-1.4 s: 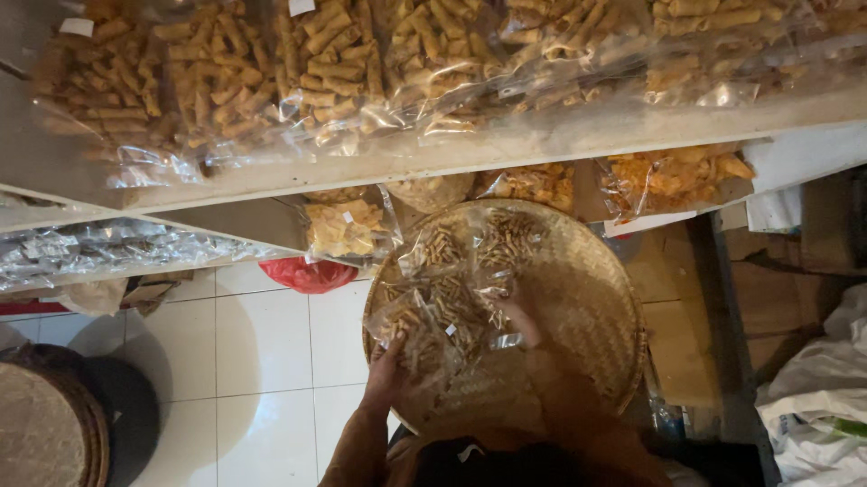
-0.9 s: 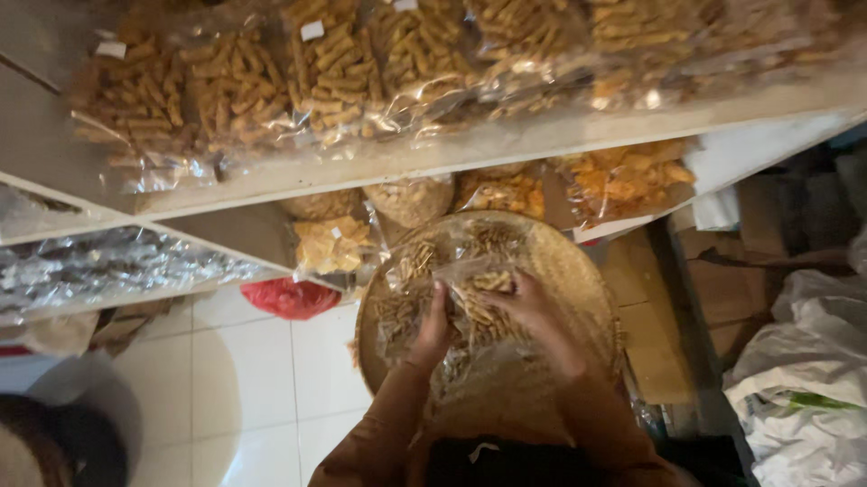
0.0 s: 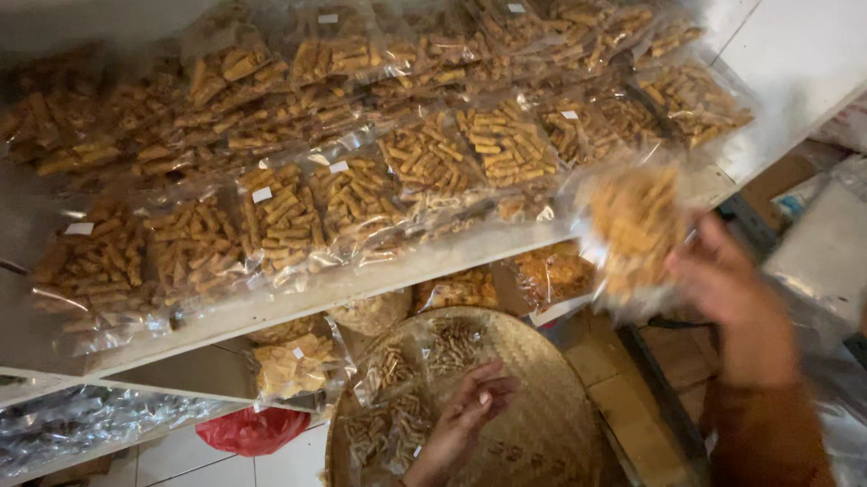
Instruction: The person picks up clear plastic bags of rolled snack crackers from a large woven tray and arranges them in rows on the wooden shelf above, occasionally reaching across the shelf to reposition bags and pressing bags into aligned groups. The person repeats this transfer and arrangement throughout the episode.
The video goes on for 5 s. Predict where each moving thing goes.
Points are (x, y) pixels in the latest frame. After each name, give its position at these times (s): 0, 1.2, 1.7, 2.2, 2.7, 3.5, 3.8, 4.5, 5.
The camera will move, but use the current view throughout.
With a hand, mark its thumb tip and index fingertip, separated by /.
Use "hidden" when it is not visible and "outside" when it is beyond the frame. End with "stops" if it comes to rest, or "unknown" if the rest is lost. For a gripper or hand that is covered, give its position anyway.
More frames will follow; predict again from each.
labeled clear bag of rolled crackers: (410, 444) (410, 444) (410, 444) (406, 450) (360, 451) (368, 439) (411, 437) (132, 264) (135, 242)
labeled clear bag of rolled crackers: hidden (417, 466) (417, 466) (417, 466) (417, 466) (421, 422) (421, 447) (110, 287) (141, 254)
left hand: (484, 397)/(496, 370) (407, 449)/(412, 442) (384, 460)/(387, 455) (412, 469)/(405, 463) (380, 471)/(368, 454) (376, 453)/(379, 452) (389, 434)/(403, 440) (67, 454)/(32, 406) (153, 299)/(38, 298)
right hand: (673, 255)/(678, 211) (594, 249)/(603, 241) (426, 447)/(437, 421) (424, 458)/(423, 438) (381, 433)/(386, 411) (429, 403)/(425, 391) (414, 419)/(432, 387) (89, 248)/(143, 174) (131, 226)/(133, 181)

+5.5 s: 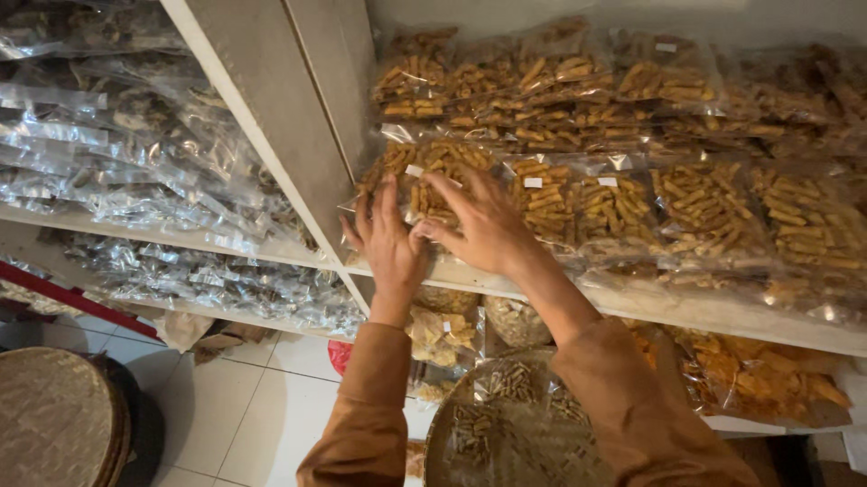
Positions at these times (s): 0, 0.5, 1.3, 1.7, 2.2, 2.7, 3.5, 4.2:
clear bag of rolled crackers: (509, 383) (509, 383) (509, 383) (509, 383) (507, 439) (519, 428) (495, 436) (589, 465)
clear bag of rolled crackers: (473, 427) (473, 427) (473, 427) (473, 417) (481, 428) (509, 423) (490, 437) (488, 432)
left hand: (429, 221)/(388, 178) (406, 258)/(372, 205) (472, 461)/(443, 436) (466, 432)/(452, 429) (514, 437)/(515, 447) (509, 425)/(523, 426) (505, 457)/(494, 435) (498, 454)/(498, 443)
right hand: (424, 231)/(430, 177) (457, 255)/(459, 188) (557, 398)/(572, 377) (517, 379)/(529, 344) (524, 451)/(541, 421) (544, 432)/(539, 445) (526, 446)/(531, 413) (581, 464)/(604, 438)

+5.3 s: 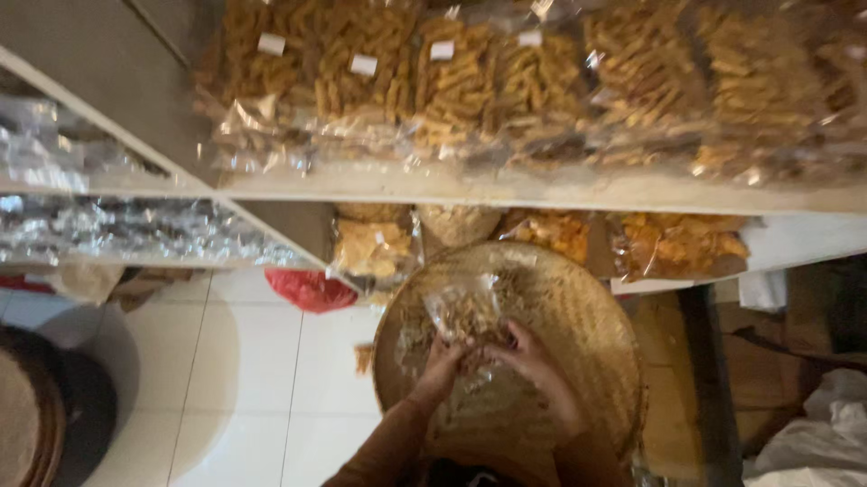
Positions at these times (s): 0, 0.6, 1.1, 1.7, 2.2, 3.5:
clear bag of rolled crackers: (471, 318) (601, 307) outside outside outside hidden
clear bag of rolled crackers: (463, 310) (593, 298) outside (866, 63) (753, 47) hidden
clear bag of rolled crackers: (416, 341) (416, 341) (416, 341) (416, 341) (416, 341) (438, 308)
left hand: (466, 340)/(463, 326) (480, 335)/(495, 325) (435, 327)/(440, 319) (447, 335)/(450, 331) (456, 338)/(459, 332) (435, 328)/(404, 326)
right hand: (487, 349)/(489, 329) (624, 338)/(628, 296) outside outside (813, 41)/(821, 28) (476, 294)/(471, 280)

